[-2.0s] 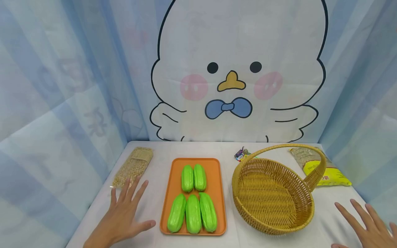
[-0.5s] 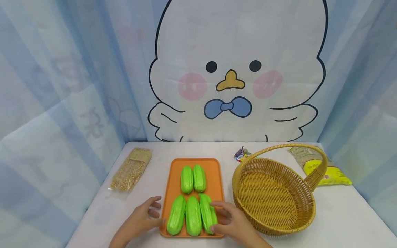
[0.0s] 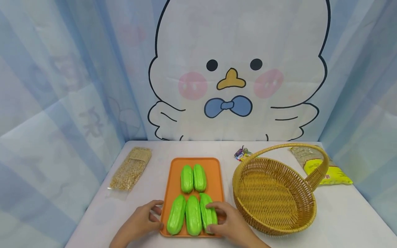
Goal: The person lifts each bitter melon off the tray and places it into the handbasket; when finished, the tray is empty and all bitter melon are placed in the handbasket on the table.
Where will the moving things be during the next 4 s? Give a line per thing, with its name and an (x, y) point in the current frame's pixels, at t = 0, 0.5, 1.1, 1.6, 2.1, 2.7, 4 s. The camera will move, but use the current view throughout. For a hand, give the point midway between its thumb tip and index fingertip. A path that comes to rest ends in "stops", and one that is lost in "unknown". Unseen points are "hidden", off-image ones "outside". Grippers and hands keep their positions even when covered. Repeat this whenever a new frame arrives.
green bitter melon: (208, 213) (255, 212) (256, 186) (250, 194) stops
green bitter melon: (194, 216) (194, 216) (194, 216) (194, 216) (194, 216) (194, 216) (218, 215)
right hand: (207, 215) (260, 215) (260, 187) (251, 195) (253, 191) (213, 210) (221, 217)

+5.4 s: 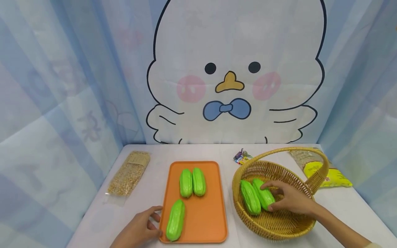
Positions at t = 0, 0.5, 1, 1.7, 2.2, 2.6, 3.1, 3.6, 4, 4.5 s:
green bitter melon: (176, 220) (176, 220) (176, 220) (176, 220) (175, 220) (175, 220) (188, 218) (250, 215) (285, 194) (276, 190)
right hand: (264, 196) (264, 196) (263, 186) (176, 217) (169, 223) (170, 225) (188, 220) (256, 216) (287, 195) (280, 190)

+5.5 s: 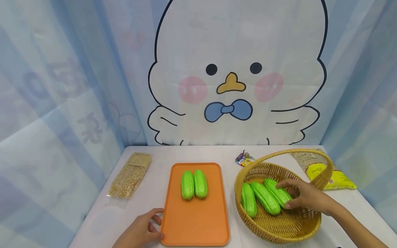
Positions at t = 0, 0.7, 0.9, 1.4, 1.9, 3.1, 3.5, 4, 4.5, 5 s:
green bitter melon: (200, 184) (200, 184) (200, 184) (200, 184) (200, 184) (201, 185) (244, 212) (269, 196) (260, 191) (259, 192)
right hand: (279, 194) (279, 192) (280, 189) (237, 203) (200, 186) (205, 191) (254, 216) (277, 200) (263, 194) (262, 195)

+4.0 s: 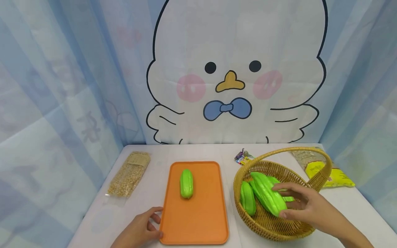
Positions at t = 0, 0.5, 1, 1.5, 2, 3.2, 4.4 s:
green bitter melon: (269, 194) (260, 189) stops
green bitter melon: (187, 184) (187, 184) (187, 184) (187, 184) (187, 184) (186, 184) (226, 196)
right hand: (276, 198) (263, 192) (261, 193) (261, 193) (260, 191) (184, 183) (230, 201)

